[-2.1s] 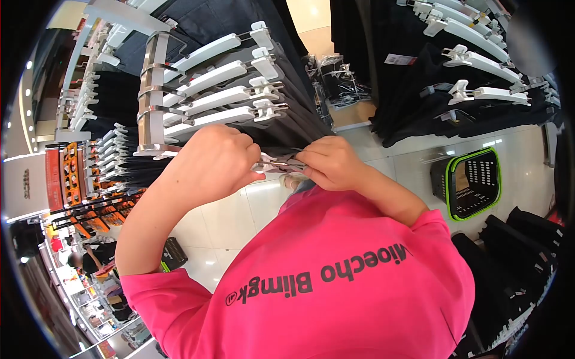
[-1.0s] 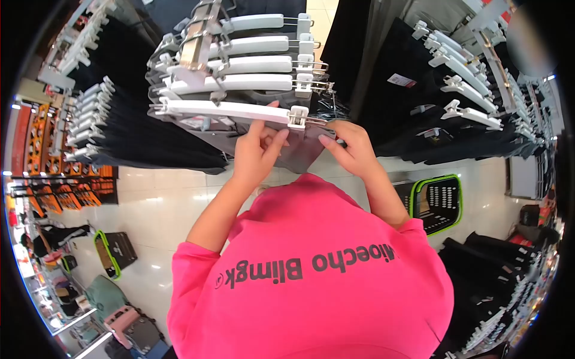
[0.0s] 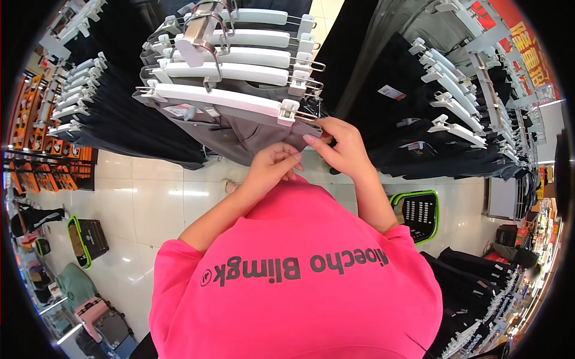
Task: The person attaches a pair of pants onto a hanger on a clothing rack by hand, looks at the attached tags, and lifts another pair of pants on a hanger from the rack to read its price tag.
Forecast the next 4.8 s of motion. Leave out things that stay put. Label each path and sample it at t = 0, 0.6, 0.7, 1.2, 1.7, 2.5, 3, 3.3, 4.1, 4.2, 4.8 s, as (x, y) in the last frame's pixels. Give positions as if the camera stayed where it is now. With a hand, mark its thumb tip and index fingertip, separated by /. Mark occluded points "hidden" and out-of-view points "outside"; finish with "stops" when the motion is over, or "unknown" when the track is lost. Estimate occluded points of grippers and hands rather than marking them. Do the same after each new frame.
gray pants: (244, 135) (264, 137) (266, 136) (267, 138) (266, 142) (268, 143) (268, 145) (267, 141) (274, 147) stops
white clip hanger: (225, 99) (223, 97) (225, 96) (222, 95) (218, 99) (217, 100) (218, 98) (222, 101) (237, 101) stops
left hand: (298, 155)/(297, 156) (257, 122)/(244, 96) (259, 118)/(250, 93) (262, 113)/(260, 107) (266, 120)/(266, 115) (265, 119)/(261, 114) (263, 120)/(258, 116) (261, 125)/(256, 119) (285, 129)/(289, 104) (283, 132)/(286, 108) (279, 127)/(284, 105)
right hand: (309, 139)/(313, 127) (311, 126)/(318, 102) (309, 121)/(315, 96) (293, 116)/(296, 94) (290, 120)/(301, 100) (288, 125)/(306, 111) (286, 130)/(306, 112) (299, 141)/(304, 121) (299, 137)/(300, 127) stops

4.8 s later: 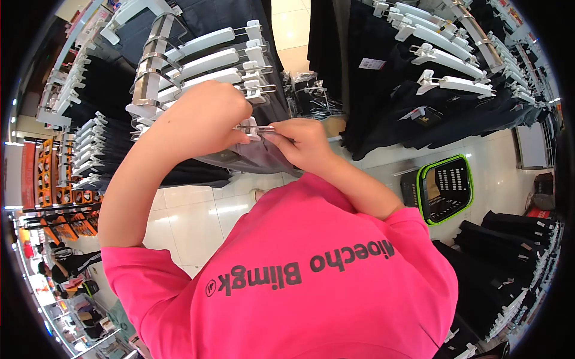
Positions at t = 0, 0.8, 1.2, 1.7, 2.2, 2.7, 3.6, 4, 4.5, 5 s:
gray pants: (252, 159) (227, 149) (204, 151) (205, 158) (204, 160) (212, 160) (209, 155) (212, 147) stops
white clip hanger: (198, 130) (204, 127) (199, 127) (209, 133) (212, 134) (214, 132) (199, 126) stops
black hang tag: hidden (221, 158) (221, 158) (221, 158) (221, 158) (221, 158) (221, 158) (223, 153) (227, 152) (232, 174)
left hand: (238, 140)/(237, 119) (178, 167)/(165, 156) (147, 155)/(134, 144) (149, 158)/(149, 148) (147, 161)/(151, 153) (156, 162)/(155, 152) (164, 161)/(160, 149) (188, 185)/(185, 170) (219, 167)/(220, 157) (216, 180)/(224, 176)
right hand: (270, 138)/(271, 131) (278, 118)/(278, 110) (280, 116)/(282, 108) (267, 140)/(285, 121) (268, 139)/(285, 124) (272, 138)/(283, 123) (252, 163)/(258, 154) (212, 165)/(219, 145) (216, 161)/(223, 146) (226, 174)/(232, 169)

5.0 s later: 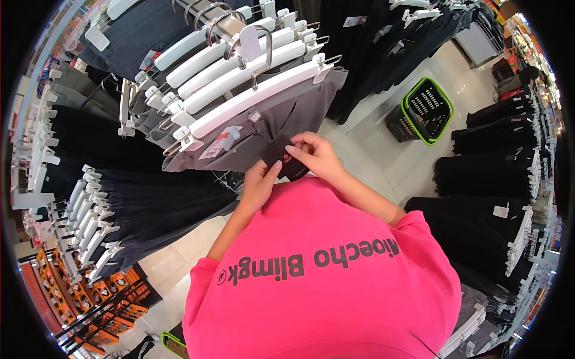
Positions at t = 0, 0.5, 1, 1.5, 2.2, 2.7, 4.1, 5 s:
black hang tag: (283, 157) (291, 160) (288, 157) (286, 156) (283, 157) (268, 153) (284, 164) (285, 169)
left hand: (278, 163)/(282, 158) (288, 166)/(289, 160) (284, 163)/(287, 157) (283, 166)/(285, 160) (280, 166)/(284, 162) (269, 163)/(271, 162) (281, 176)/(281, 169) (284, 179)/(281, 172)
right hand: (290, 150)/(291, 144) (294, 147)/(296, 150) (296, 151)/(296, 154) (296, 156)/(297, 160) (295, 158)/(294, 159) (293, 162)/(296, 161) (275, 148)/(276, 145) (256, 129)/(268, 113)

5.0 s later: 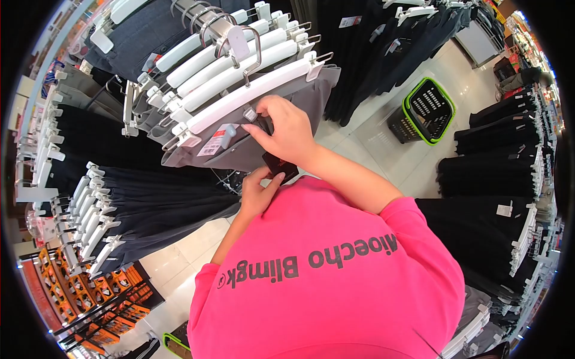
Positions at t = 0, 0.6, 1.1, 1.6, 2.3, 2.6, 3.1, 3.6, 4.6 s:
black hang tag: (281, 166) (278, 164) (275, 161) (263, 153) (254, 146) (255, 144) hidden hidden hidden
left hand: (281, 176)/(278, 170) (279, 175)/(276, 168) (276, 173)/(274, 169) (266, 168)/(260, 159) (257, 156)/(243, 136) (262, 149)/(244, 126) (265, 143)/(244, 118) (265, 138)/(248, 116) (240, 117)/(251, 116)
right hand: (251, 126)/(262, 110) (249, 119)/(258, 110) (248, 116)/(259, 110) (249, 122)/(262, 111) (247, 117)/(261, 110) (249, 116)/(262, 111) (245, 115)/(259, 108) (245, 115)/(258, 107) (247, 120)/(260, 115)

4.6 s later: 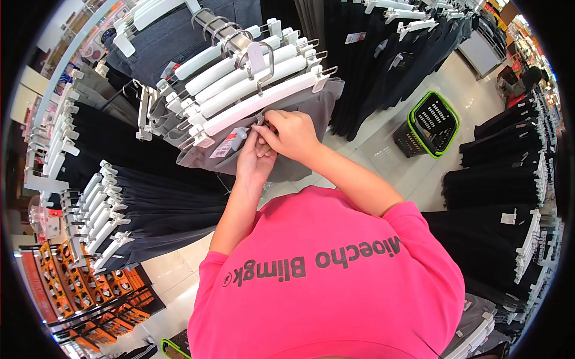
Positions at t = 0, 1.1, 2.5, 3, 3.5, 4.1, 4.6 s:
gray pants: (268, 133) (268, 133) (274, 130) (274, 130) (274, 130) (273, 136) (273, 152)
white clip hanger: (261, 101) (261, 101) (261, 101) (261, 101) (261, 101) (262, 107) (257, 120)
black hang tag: hidden hidden (272, 138) (275, 150) stops
left hand: (253, 126)/(263, 125) (257, 125)/(263, 127) (272, 143)/(268, 136) (266, 155)/(264, 148) (185, 167)/(166, 158) (192, 174)/(191, 167) (166, 135)/(152, 130)
right hand: (259, 128)/(272, 124) (259, 127)/(271, 123) (284, 124)/(289, 125) (289, 148)/(291, 141) (337, 111)/(342, 95) (320, 87)/(319, 67) (314, 53)/(311, 27)

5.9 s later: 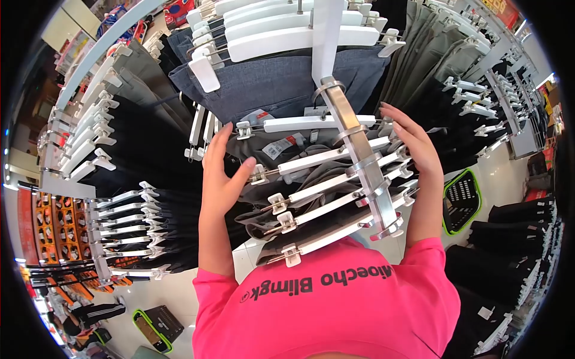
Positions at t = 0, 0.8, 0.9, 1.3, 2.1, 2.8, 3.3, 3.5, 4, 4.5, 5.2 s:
gray pants on white hanger: (314, 125) (314, 133) (316, 131) (318, 135) (404, 194) hidden hidden hidden hidden hidden hidden
left hand: (251, 162)/(232, 127) (256, 167)/(251, 145) (257, 168)/(254, 145) (259, 164)/(256, 149) (280, 331)/(277, 319) (445, 325)/(443, 325) (466, 317)/(464, 319) (470, 313)/(468, 316) (463, 328)/(461, 331) (426, 358)/outside outside
right hand: (396, 126)/(385, 110) (339, 94)/(351, 87) (319, 98)/(347, 91) (316, 105)/(355, 97) (441, 247)/(440, 247) (418, 345)/(416, 345) outside outside outside outside outside

